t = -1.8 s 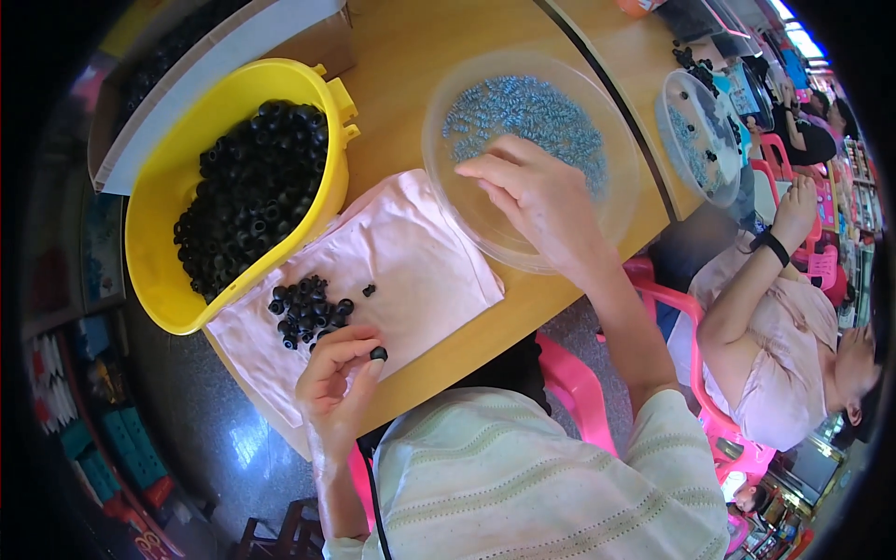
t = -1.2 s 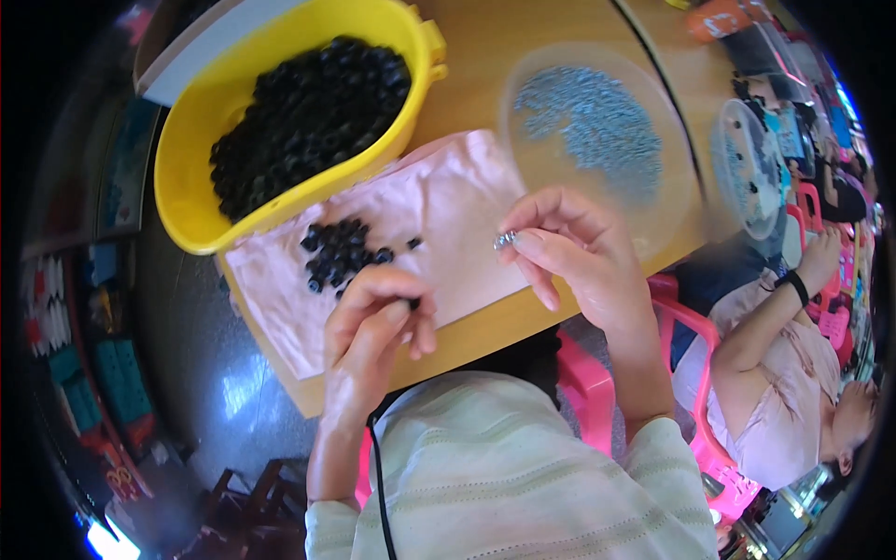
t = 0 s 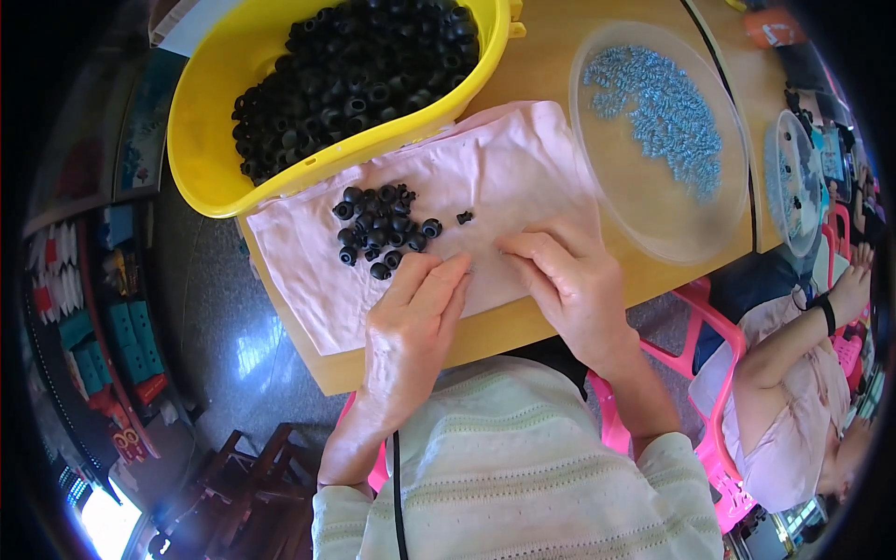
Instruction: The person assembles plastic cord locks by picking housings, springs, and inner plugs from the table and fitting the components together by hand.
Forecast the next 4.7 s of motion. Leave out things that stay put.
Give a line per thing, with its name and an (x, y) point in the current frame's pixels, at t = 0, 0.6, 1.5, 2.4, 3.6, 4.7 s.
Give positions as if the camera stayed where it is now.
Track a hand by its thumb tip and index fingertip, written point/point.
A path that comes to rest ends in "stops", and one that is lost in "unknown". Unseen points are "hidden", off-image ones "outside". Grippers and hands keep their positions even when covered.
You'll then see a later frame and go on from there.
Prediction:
black cord lock housing: (446, 307) (456, 340) (430, 337) (426, 323) (446, 357) (275, 189)
small metal spring: (482, 301) (485, 343) hidden (429, 323) hidden hidden
small black inner plug: (465, 217) (465, 217) (465, 217) (471, 224) (447, 358) hidden
left hand: (464, 286)/(462, 262) (451, 350)/(441, 315) (431, 354)/(419, 325) (424, 340)/(414, 312) (433, 373)/(431, 343) (281, 209)/(263, 150)
right hand: (526, 258)/(517, 244) (502, 340)/(494, 325) (471, 355)/(435, 342) (486, 239)/(480, 224) (464, 361)/(452, 342) (464, 264)/(452, 225)

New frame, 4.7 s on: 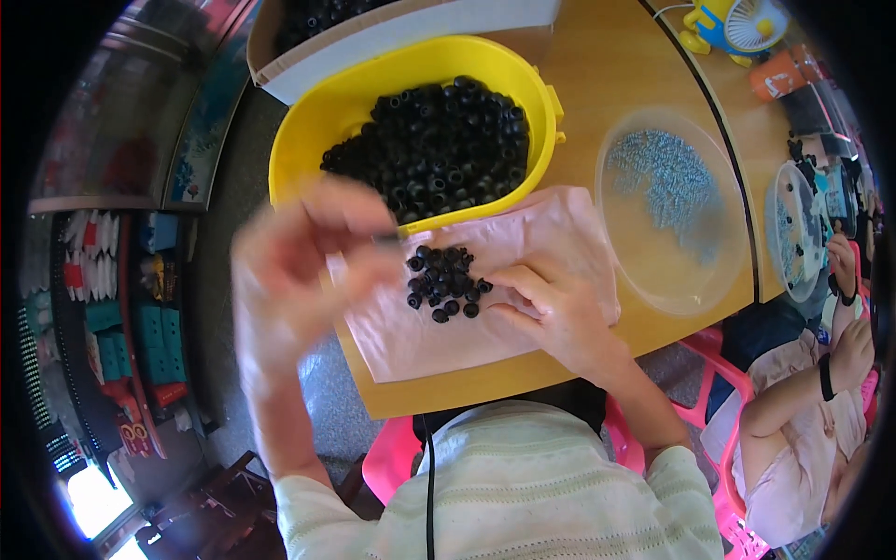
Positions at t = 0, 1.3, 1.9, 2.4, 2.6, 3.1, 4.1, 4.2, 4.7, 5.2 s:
black cord lock housing: (484, 286) (476, 365) (489, 359) (500, 362) (495, 359) (482, 351) (470, 360) (467, 359) (479, 356) (480, 358)
small metal spring: hidden (509, 304) (505, 359) (498, 372) (497, 366) (495, 352) (473, 363) (470, 362) (483, 359) (484, 360)
tangled bunch of metal springs: hidden hidden hidden hidden hidden (625, 191) hidden hidden (555, 258) (543, 254)
left hand: (391, 253)/(380, 208) (469, 379)/(467, 359) (472, 372)/(473, 346) (489, 377)/(488, 354) (485, 363)/(483, 344) (489, 359)/(484, 339) (468, 369)/(465, 352) (465, 367)/(463, 351) (477, 366)/(475, 349) (477, 368)/(474, 350)
right hand: (505, 311)/(498, 279) (531, 323)/(530, 307) (519, 360)/(515, 346) (515, 379)/(506, 360) (508, 378)/(501, 353) (628, 203)/(631, 194) (643, 252)/(647, 231) (641, 251)/(645, 231) (562, 266)/(565, 252) (562, 265)/(562, 252)

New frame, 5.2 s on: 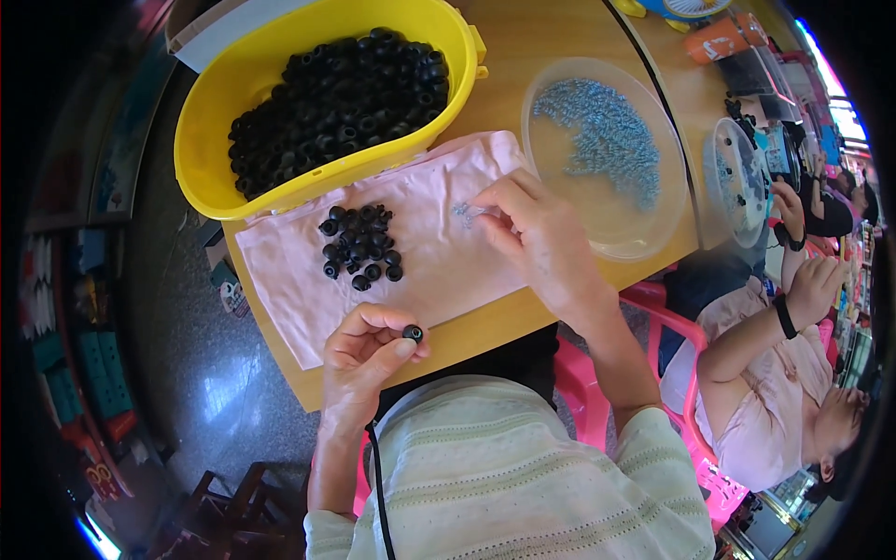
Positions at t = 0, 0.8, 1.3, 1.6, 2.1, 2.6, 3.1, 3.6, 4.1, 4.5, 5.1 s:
small black inner plug: hidden hidden hidden hidden hidden (410, 260) (423, 255) (436, 263) (447, 270) (444, 275) (457, 289)
left hand: (410, 344)/(404, 324) (414, 346)/(408, 327) (415, 342)/(409, 325) (413, 344)/(407, 325) (406, 343)/(400, 326) (399, 339)/(395, 323) (401, 341)/(397, 324) (400, 342)/(395, 325) (397, 340)/(390, 321) (395, 341)/(390, 324) (404, 363)/(398, 341)
right hand: (491, 222)/(490, 207) (474, 220)/(482, 209) (464, 221)/(470, 211) (443, 238)/(441, 227) (404, 266)/(399, 247) (440, 267)/(431, 248) (435, 270)/(432, 260) (434, 262)/(424, 250) (469, 282)/(466, 268) (465, 280)/(460, 268) (473, 301)/(467, 293)

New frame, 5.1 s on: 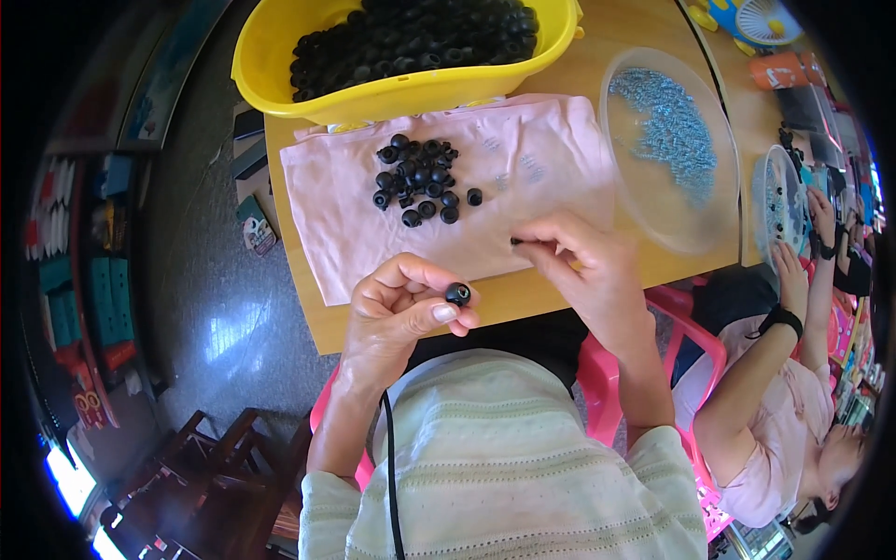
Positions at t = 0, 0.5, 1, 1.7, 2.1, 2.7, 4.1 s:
black cord lock housing: (458, 294) (481, 309) (490, 297) (480, 298) (358, 73) hidden hidden
small black inner plug: (517, 241) (497, 308) (503, 291) hidden hidden hidden hidden
black cord lock housing: (475, 197) (475, 197) (475, 197) (475, 197) (475, 197) (475, 197) (467, 276)
left hand: (450, 306)/(446, 283) (470, 317)/(468, 293) (476, 307)/(475, 289) (469, 308)/(462, 288) (365, 81)/(351, 45) outside (462, 285)/(455, 263)
right hand: (530, 257)/(526, 246) (506, 313)/(500, 292) (516, 306)/(510, 275) (493, 309)/(498, 288) (506, 243)/(513, 208) (499, 221)/(504, 196) (518, 187)/(515, 171)

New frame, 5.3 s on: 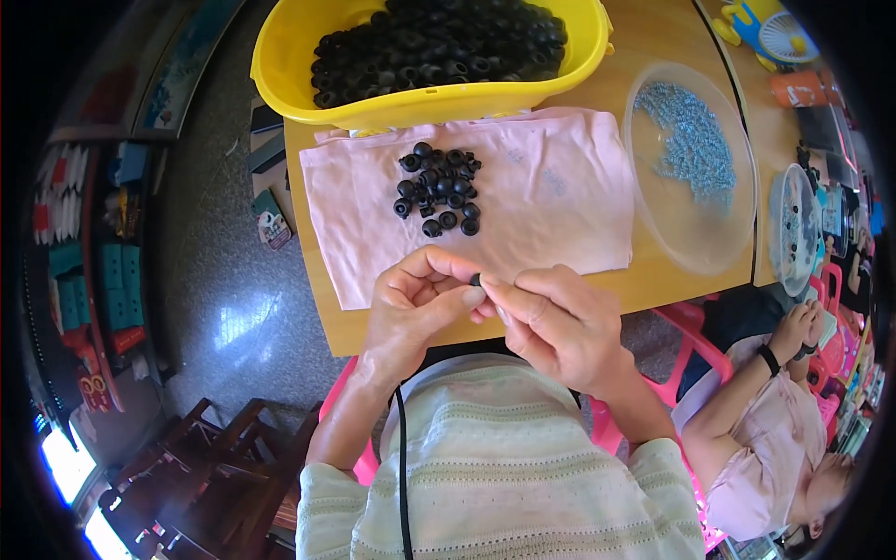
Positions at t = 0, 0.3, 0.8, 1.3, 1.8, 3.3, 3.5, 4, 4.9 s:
small black inner plug: hidden (473, 164) (480, 172) (517, 227) (512, 259) hidden hidden hidden hidden
black cord lock housing: hidden hidden hidden (461, 186) (461, 186) (461, 186) (461, 186) (461, 186) (481, 247)
left hand: (474, 293)/(471, 274) (466, 301)/(464, 278) (474, 302)/(470, 281) (471, 305)/(464, 282) (474, 309)/(465, 283) (490, 310)/(487, 291) (450, 295)/(447, 271) unknown
right hand: (512, 306)/(497, 283) (516, 177)/(508, 165) (510, 180)/(509, 174) (538, 237)/(540, 220) (527, 268)/(527, 251) (513, 307)/(509, 296) (497, 285)/(495, 251) (478, 204)/(477, 182) (505, 264)/(511, 243)

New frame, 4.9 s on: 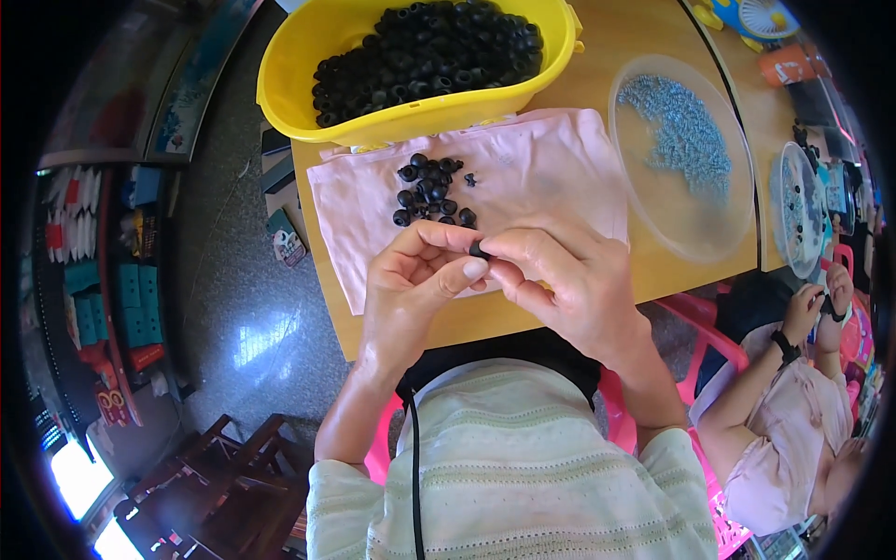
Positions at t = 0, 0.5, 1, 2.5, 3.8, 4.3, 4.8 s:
black cord lock housing: (479, 249) (450, 262) (454, 275) (486, 286) (465, 299) (491, 317) (493, 304)
small metal spring: (507, 158) (507, 158) hidden (493, 283) (464, 295) hidden hidden
small black inner plug: (470, 179) (470, 179) (470, 179) (470, 179) (488, 267) (498, 316) (493, 295)
left hand: (471, 261)/(468, 233) (441, 273)/(446, 245) (444, 287)/(444, 257) (477, 298)/(476, 273) (455, 312)/(452, 286) (483, 335)/(476, 306) (483, 321)/(473, 300)
right hand: (501, 263)/(503, 242) (536, 229)/(541, 219) (515, 173)/(512, 159) (506, 291)/(508, 275) (498, 269)/(495, 253) (511, 316)/(505, 304) (511, 320)/(503, 288)

